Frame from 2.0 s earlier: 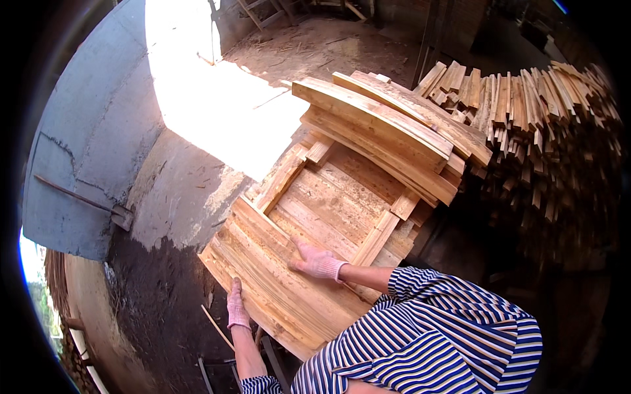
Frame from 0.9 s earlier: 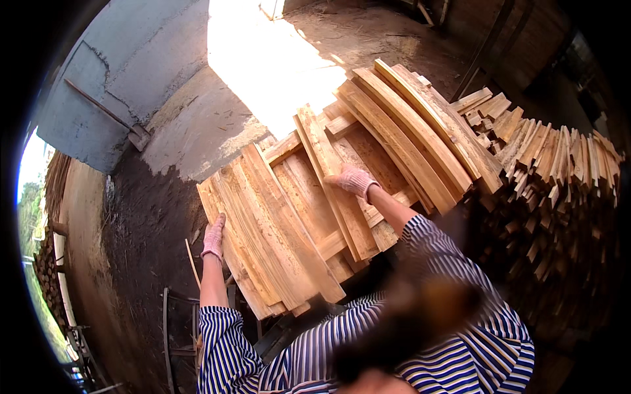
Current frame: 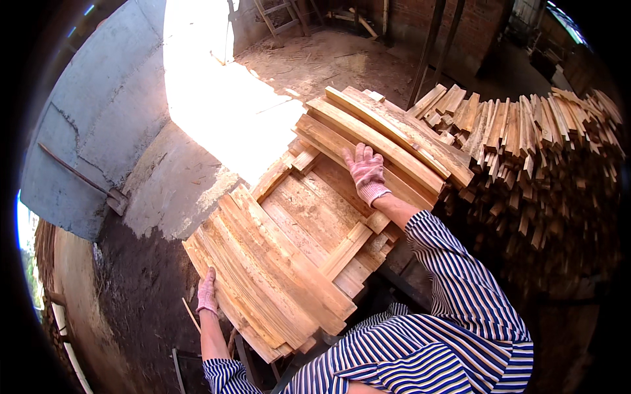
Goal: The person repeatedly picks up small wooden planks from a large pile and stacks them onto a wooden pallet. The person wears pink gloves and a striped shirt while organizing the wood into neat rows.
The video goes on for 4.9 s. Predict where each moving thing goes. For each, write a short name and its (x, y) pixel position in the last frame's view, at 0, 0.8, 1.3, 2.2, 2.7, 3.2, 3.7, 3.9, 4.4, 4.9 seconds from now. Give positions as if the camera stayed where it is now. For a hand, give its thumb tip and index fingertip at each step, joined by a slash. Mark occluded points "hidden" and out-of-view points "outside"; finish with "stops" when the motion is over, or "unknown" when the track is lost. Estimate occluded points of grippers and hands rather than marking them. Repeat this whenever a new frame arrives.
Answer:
orange-brown wooden plank: (365, 163) (298, 238) stops
pale flat wooden plank: hidden (358, 173) (361, 197) (338, 194) (367, 148) (366, 151) (350, 167) (317, 193) (317, 223) (312, 224)
left hand: (212, 266)/(216, 268) (212, 266)/(214, 269) (211, 266)/(216, 272) (256, 226)/(229, 218) (283, 210)/(258, 206) (284, 211)/(260, 206) (280, 211)/(257, 207) (282, 209)/(260, 206) (287, 209)/(271, 198) unknown
right hand: (360, 164)/(348, 147) (282, 232)/(284, 210) (348, 183)/(341, 167) (337, 205)/(330, 181) (364, 164)/(359, 138) (367, 162)/(363, 137) (344, 180)/(343, 148) (318, 207)/(318, 176) (309, 209)/(311, 182) (360, 163)/(358, 145)

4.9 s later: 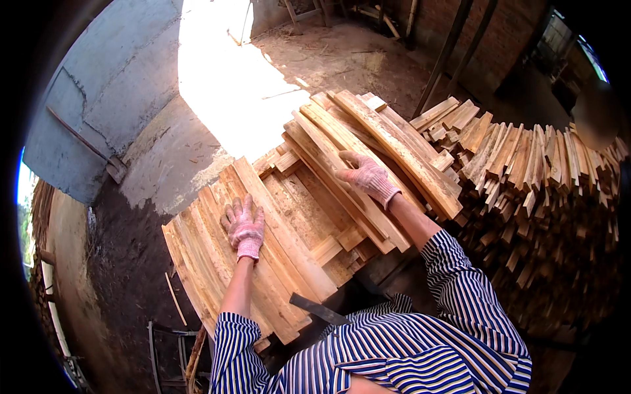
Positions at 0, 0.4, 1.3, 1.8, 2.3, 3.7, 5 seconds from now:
yellowish wooden plank: (360, 158) (353, 159) (299, 220) (299, 220) (299, 220) hidden hidden
narrow wooden plank: hidden (337, 177) (336, 180) (341, 183) (318, 209) (313, 211) hidden
rough-edged wooden plank: hidden hidden (400, 150) (400, 150) (400, 150) (384, 153) (325, 193)
right hand: (336, 176)/(340, 155) (358, 181)/(356, 153) (305, 208)/(315, 178) (340, 181)/(339, 163) (311, 208)/(311, 195) (373, 156)/(374, 133) (362, 177)/(348, 156)

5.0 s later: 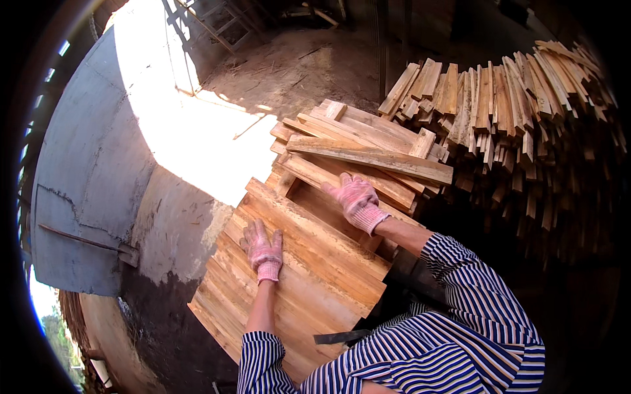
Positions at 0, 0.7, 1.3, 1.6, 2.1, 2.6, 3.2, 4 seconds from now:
slim wooden plank: (347, 194) (319, 208) (327, 207) (327, 207) (327, 207) (327, 207) (327, 207) hidden
orange wooden planks: hidden (341, 171) (347, 166) (319, 218) (314, 224) (312, 229) (309, 232) (315, 224)
tan wooden plank: hidden hidden hidden (356, 155) (351, 136) (339, 176) (350, 191) (350, 191)
tan wooden plank: hidden hidden hidden hidden hidden (370, 145) (369, 148) (345, 190)
left hand: (278, 233)/(257, 223) (278, 232)/(257, 222) (279, 226)/(259, 219) (272, 205)/(292, 190) (279, 209)/(295, 204) (278, 211)/(295, 207) (279, 210)/(294, 208) (281, 198)/(297, 197)
right hand: (349, 195)/(327, 179) (312, 205)/(310, 189) (341, 168)/(340, 161) (329, 189)/(324, 175) (372, 150)/(355, 124) (359, 205)/(352, 181) (362, 145)/(351, 136) (323, 212)/(320, 178)

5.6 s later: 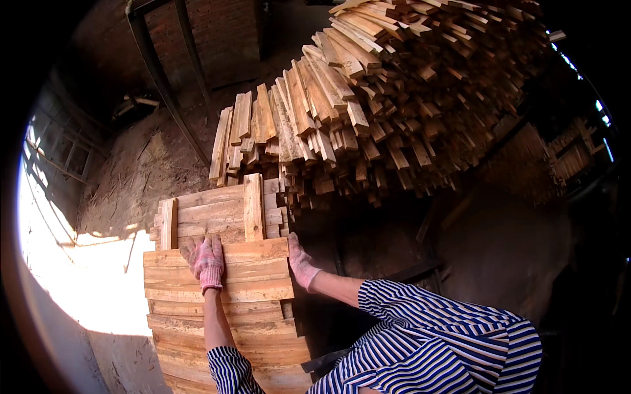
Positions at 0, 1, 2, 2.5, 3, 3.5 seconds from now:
bunch of wooden planks: hidden hidden hidden (335, 55) (343, 63) (284, 84)
bunch of tan wooden planks: hidden (331, 72) (349, 41) (348, 30) (347, 23) (300, 61)
left hand: (217, 237)/(207, 239) (217, 252)/(211, 254) (355, 66)/(352, 71) (350, 62)/(344, 66) (351, 62)/(353, 62) (300, 85)/(294, 96)
right hand: (296, 243)/(293, 229) (367, 94)/(358, 105) (362, 64)/(365, 71) (348, 46)/(356, 28) (349, 30)/(350, 31) (305, 81)/(315, 79)

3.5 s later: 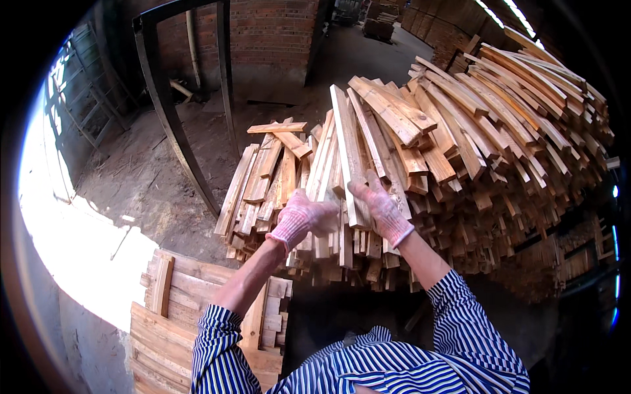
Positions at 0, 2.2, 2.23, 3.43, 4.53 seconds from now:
bunch of wooden planks: (322, 172) (139, 309) (145, 310) (204, 337) (204, 337)
bunch of tan wooden planks: (350, 153) (176, 276) (189, 276) (212, 310) (209, 309)
whitish rough wooden plank: hidden (149, 306) (157, 310) (192, 371) hidden
left hand: (343, 201)/(330, 202) (114, 294)/(126, 280) (116, 299)/(130, 285) (171, 346)/(144, 358) (144, 383)/(142, 365)
right hand: (350, 190)/(361, 178) (190, 304)/(179, 260) (196, 303)/(187, 261) (209, 314)/(200, 297) (309, 187)/(321, 164)

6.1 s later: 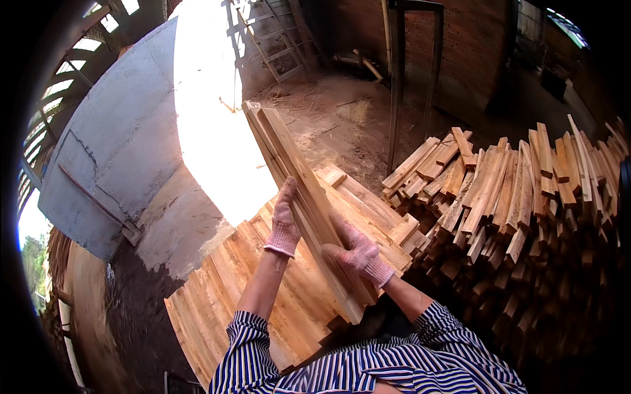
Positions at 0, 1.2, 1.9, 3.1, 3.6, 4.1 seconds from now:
whitish rough wooden plank: (301, 217) (208, 268) (225, 257) stops
few brown wooden planks: (317, 202) (317, 254) (364, 216) hidden hidden hidden
bundle of narrow wooden planks: hidden hidden (482, 188) (500, 162) (497, 156) (487, 152)
left hand: (290, 181)/(303, 177) (251, 292)/(251, 277) (255, 283)/(261, 279) (474, 173)/(461, 166) (479, 189)/(476, 201) (480, 192)/(480, 197)
right hand: (326, 246)/(334, 210) (240, 266)/(220, 259) (331, 221)/(336, 189) (473, 218)/(489, 200) (482, 209)/(486, 203) (472, 210)/(471, 208)

